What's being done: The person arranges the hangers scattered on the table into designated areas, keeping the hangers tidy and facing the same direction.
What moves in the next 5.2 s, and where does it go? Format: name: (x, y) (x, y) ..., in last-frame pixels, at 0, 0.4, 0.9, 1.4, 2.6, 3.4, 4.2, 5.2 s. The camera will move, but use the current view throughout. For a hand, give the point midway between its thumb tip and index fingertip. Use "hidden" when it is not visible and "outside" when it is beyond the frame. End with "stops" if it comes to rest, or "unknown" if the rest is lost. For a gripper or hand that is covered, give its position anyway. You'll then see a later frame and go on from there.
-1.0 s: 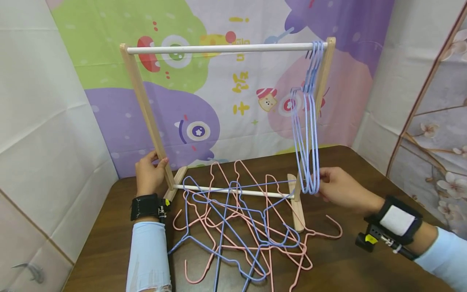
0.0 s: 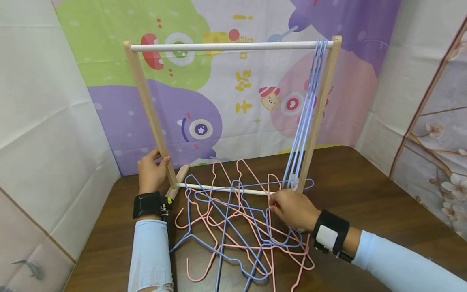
blue wire hanger: (258, 200) (257, 199) (256, 199) (252, 193) (251, 207) (248, 212) (250, 215) (250, 216)
right hand: (266, 206) (266, 224) (263, 223) (265, 219) (278, 198) (277, 206) (266, 212) (255, 213)

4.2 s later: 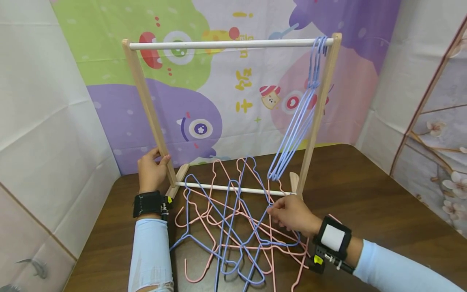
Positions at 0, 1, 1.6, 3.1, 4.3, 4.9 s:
blue wire hanger: (250, 214) (249, 215) (245, 215) (236, 205) (261, 138) (282, 119)
right hand: (265, 211) (255, 212) (250, 206) (229, 186) (255, 118) (273, 100)

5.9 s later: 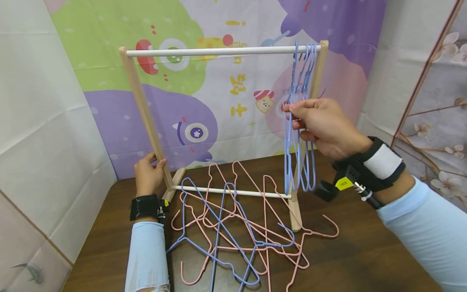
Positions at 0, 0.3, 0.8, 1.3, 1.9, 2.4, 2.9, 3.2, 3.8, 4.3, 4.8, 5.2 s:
blue wire hanger: (290, 123) (287, 123) (286, 121) (285, 123) (286, 128) (277, 121) stops
right hand: (279, 113) (278, 111) (278, 104) (279, 109) (281, 116) (289, 116) (265, 165) (245, 193) (216, 230) (216, 224) (211, 251) (217, 245)

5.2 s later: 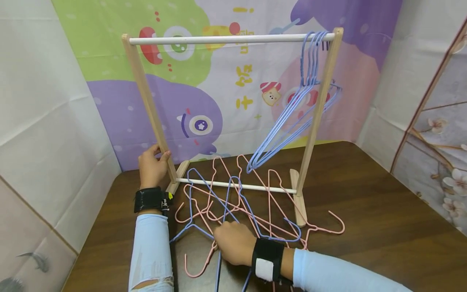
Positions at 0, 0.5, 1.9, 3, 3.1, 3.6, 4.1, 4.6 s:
blue wire hanger: (213, 224) (224, 216) (239, 195) (245, 142) (249, 136) (267, 121) (281, 119) (285, 122)
right hand: (222, 240) (232, 226) (241, 202) (237, 156) (242, 148) (258, 123) (268, 122) (273, 125)

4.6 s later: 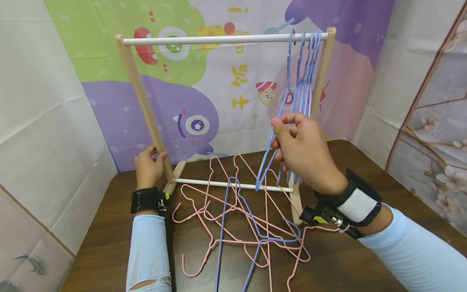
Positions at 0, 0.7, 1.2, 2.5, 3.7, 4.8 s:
blue wire hanger: (237, 238) (237, 238) (237, 238) (237, 238) (228, 223) (231, 212)
right hand: (268, 125) (277, 120) (268, 139) (253, 229) (256, 212) (250, 189)

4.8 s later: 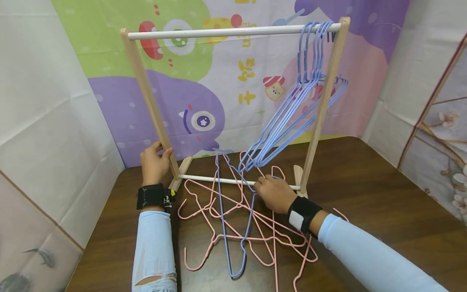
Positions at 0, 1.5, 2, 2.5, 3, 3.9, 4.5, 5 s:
blue wire hanger: (236, 209) (235, 214) (233, 215) (228, 215) (219, 212) (244, 140) (278, 110) (286, 111)
right hand: (256, 187) (248, 207) (243, 201) (228, 196) (215, 191) (239, 116) (274, 92) (282, 88)

